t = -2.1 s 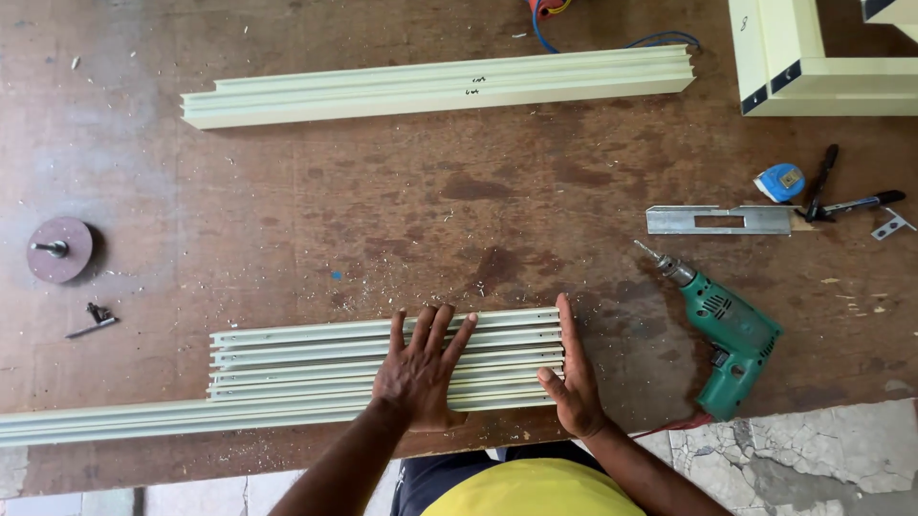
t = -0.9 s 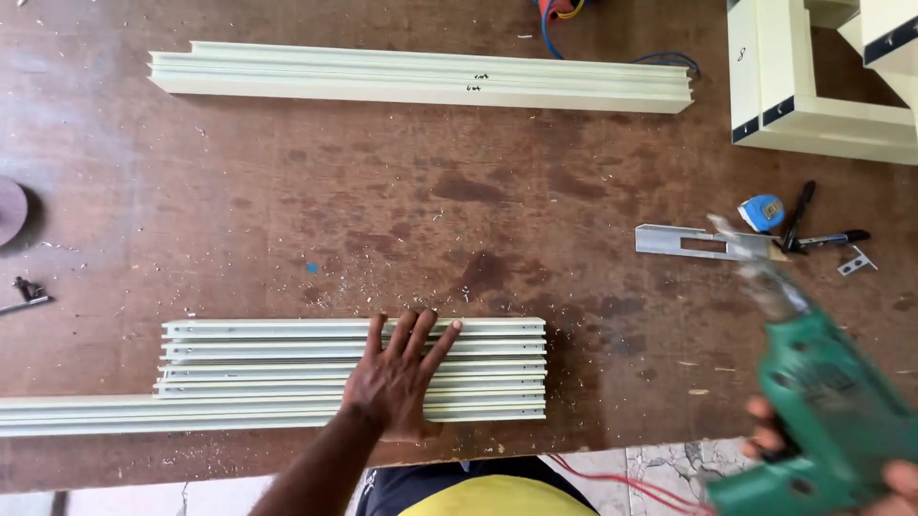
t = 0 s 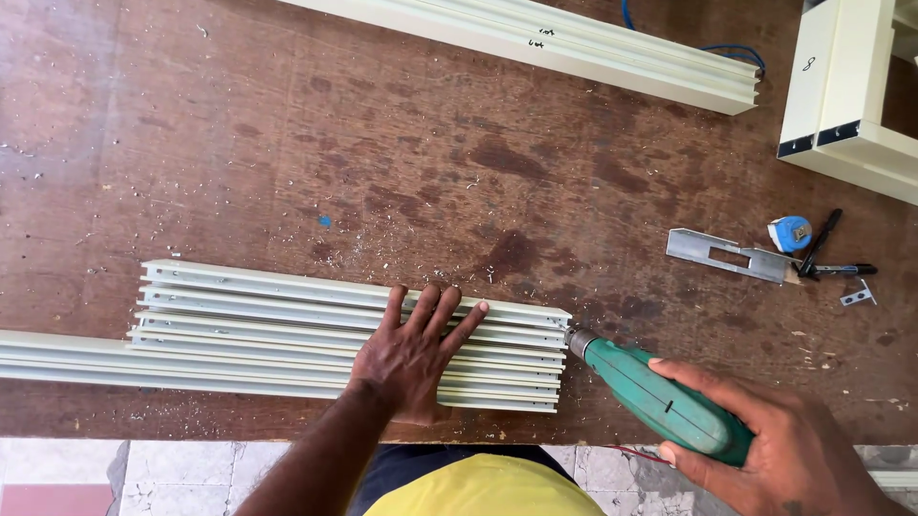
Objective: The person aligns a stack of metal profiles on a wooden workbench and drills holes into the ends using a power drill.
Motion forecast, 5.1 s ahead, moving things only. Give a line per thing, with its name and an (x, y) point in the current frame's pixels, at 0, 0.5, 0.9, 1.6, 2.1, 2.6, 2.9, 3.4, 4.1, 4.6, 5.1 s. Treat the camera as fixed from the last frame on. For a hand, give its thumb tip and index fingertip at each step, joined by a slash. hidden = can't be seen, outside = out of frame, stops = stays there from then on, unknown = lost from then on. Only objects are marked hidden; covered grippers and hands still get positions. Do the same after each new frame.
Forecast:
green power drill: (660, 398) (644, 412) (636, 375) (627, 376) (625, 367) (623, 370) (607, 364) (686, 383) (661, 375) (658, 368) (657, 369)
right hand: (664, 457)/(661, 368) (656, 465)/(648, 373) (658, 436)/(637, 346) (660, 429)/(622, 335) (658, 416)/(616, 325) (661, 421)/(612, 335) (653, 408)/(599, 333) (727, 439)/(666, 344) (689, 431)/(650, 333) (682, 422)/(645, 326) (691, 425)/(653, 330)

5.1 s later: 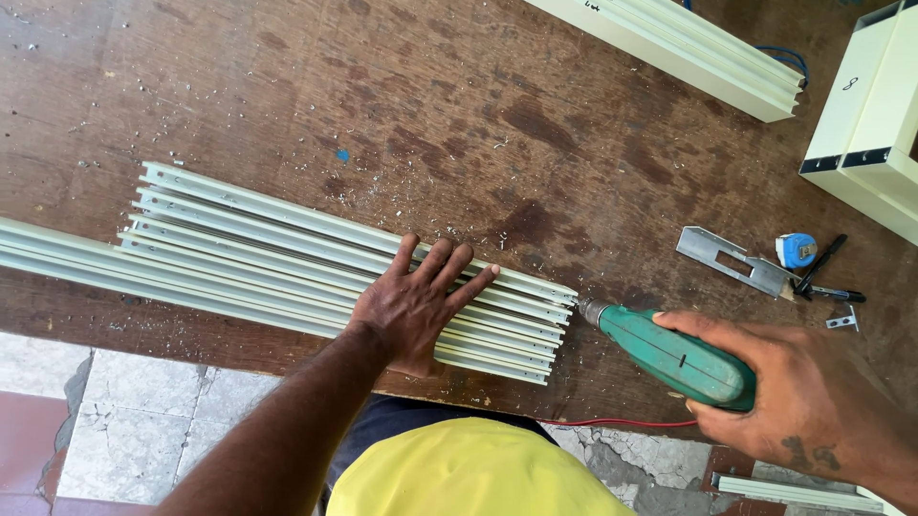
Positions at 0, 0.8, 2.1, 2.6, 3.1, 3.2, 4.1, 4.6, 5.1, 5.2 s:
green power drill: (674, 355) (668, 331) (669, 340) (660, 350) (664, 349) (664, 350) (694, 352) (663, 365) stops
right hand: (696, 415)/(670, 318) (696, 394)/(663, 303) (689, 394)/(656, 298) (692, 402)/(656, 310) (692, 404)/(646, 311) (704, 396)/(650, 312) (724, 405)/(676, 309) (687, 424)/(648, 325) (696, 424)/(657, 329) (693, 423)/(656, 329)

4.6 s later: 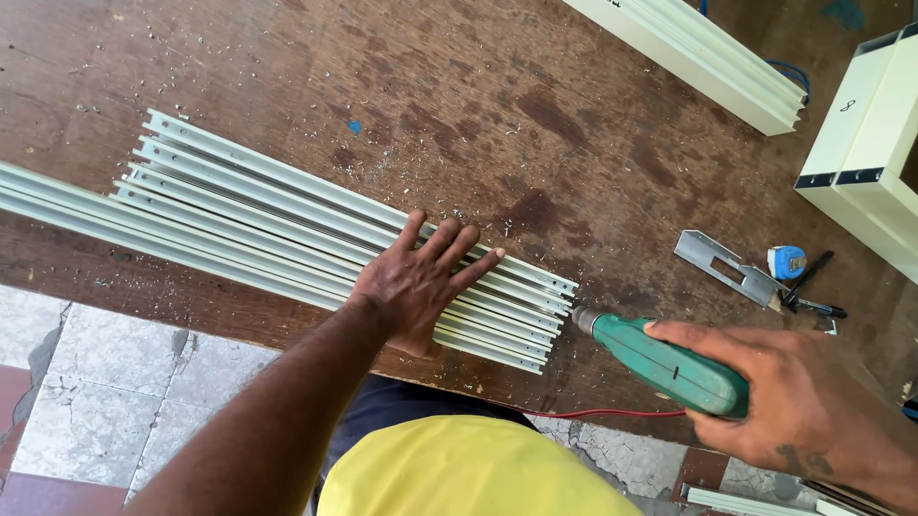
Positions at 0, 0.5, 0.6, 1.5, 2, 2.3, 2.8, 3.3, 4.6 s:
green power drill: (668, 364) (673, 367) (672, 366) (650, 379) (647, 390) (649, 384) (652, 354) stops
right hand: (689, 423)/(655, 324) (697, 424)/(663, 329) (695, 423)/(661, 329) (689, 440)/(647, 344) (678, 464)/(627, 350) (688, 436)/(621, 361) (678, 402)/(639, 321) (681, 416)/(645, 322) (676, 404)/(640, 312)

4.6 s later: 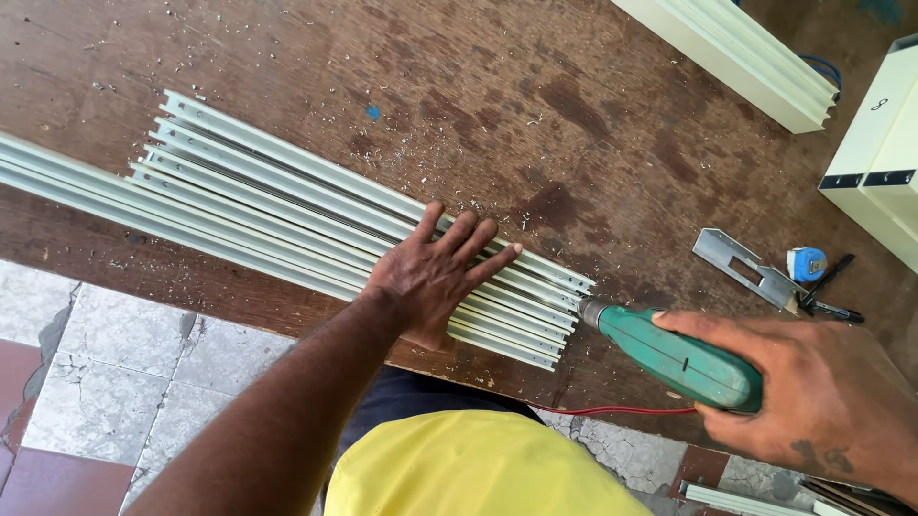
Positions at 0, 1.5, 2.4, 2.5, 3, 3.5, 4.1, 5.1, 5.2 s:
green power drill: (677, 358) (658, 370) (708, 397) (717, 404) (694, 406) (686, 398) (682, 394) (672, 412) (670, 413)
right hand: (701, 411)/(666, 316) (696, 432)/(652, 335) (738, 457)/(697, 349) (744, 464)/(701, 356) (706, 460)/(685, 359) (699, 458)/(676, 356) (702, 448)/(673, 349) (701, 464)/(667, 368) (709, 473)/(667, 370)

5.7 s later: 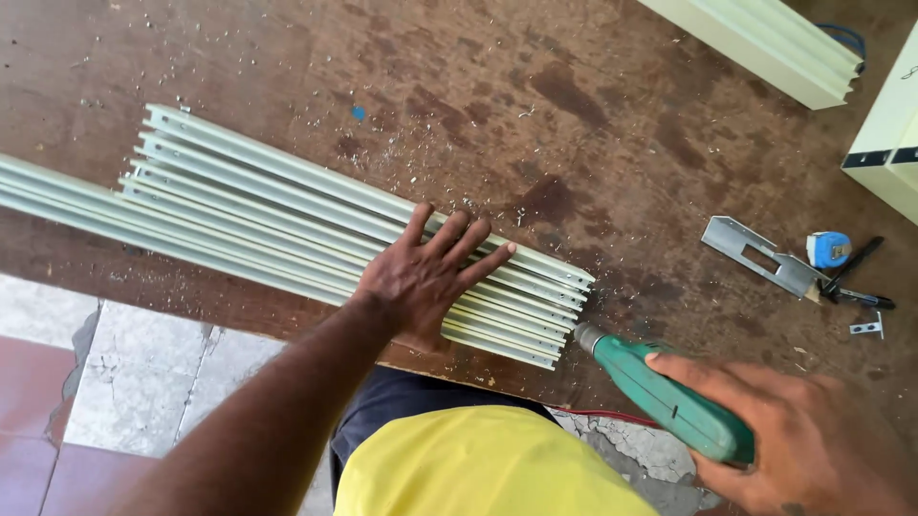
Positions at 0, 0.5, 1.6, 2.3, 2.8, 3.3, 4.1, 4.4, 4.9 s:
green power drill: (670, 398) (679, 389) (659, 389) (659, 401) (668, 391) (782, 418) (678, 409) (679, 407) (661, 416)
right hand: (711, 456)/(669, 354) (703, 445)/(665, 336) (694, 450)/(654, 345) (695, 465)/(643, 364) (710, 448)/(664, 349) (858, 464)/(839, 375) (695, 472)/(681, 370) (689, 470)/(673, 365) (696, 474)/(657, 362)

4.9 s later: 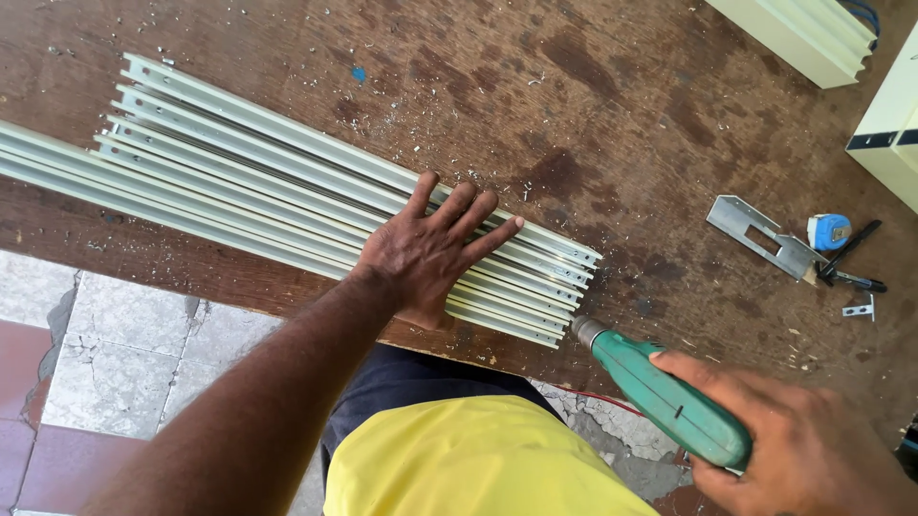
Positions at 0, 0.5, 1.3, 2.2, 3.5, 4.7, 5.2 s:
green power drill: (668, 397) (673, 385) (680, 377) (663, 370) (651, 382) (681, 413) (672, 408)
right hand: (704, 454)/(666, 343) (712, 448)/(664, 342) (721, 440)/(670, 334) (698, 432)/(653, 328) (697, 450)/(636, 332) (730, 475)/(672, 365) (716, 467)/(662, 356)

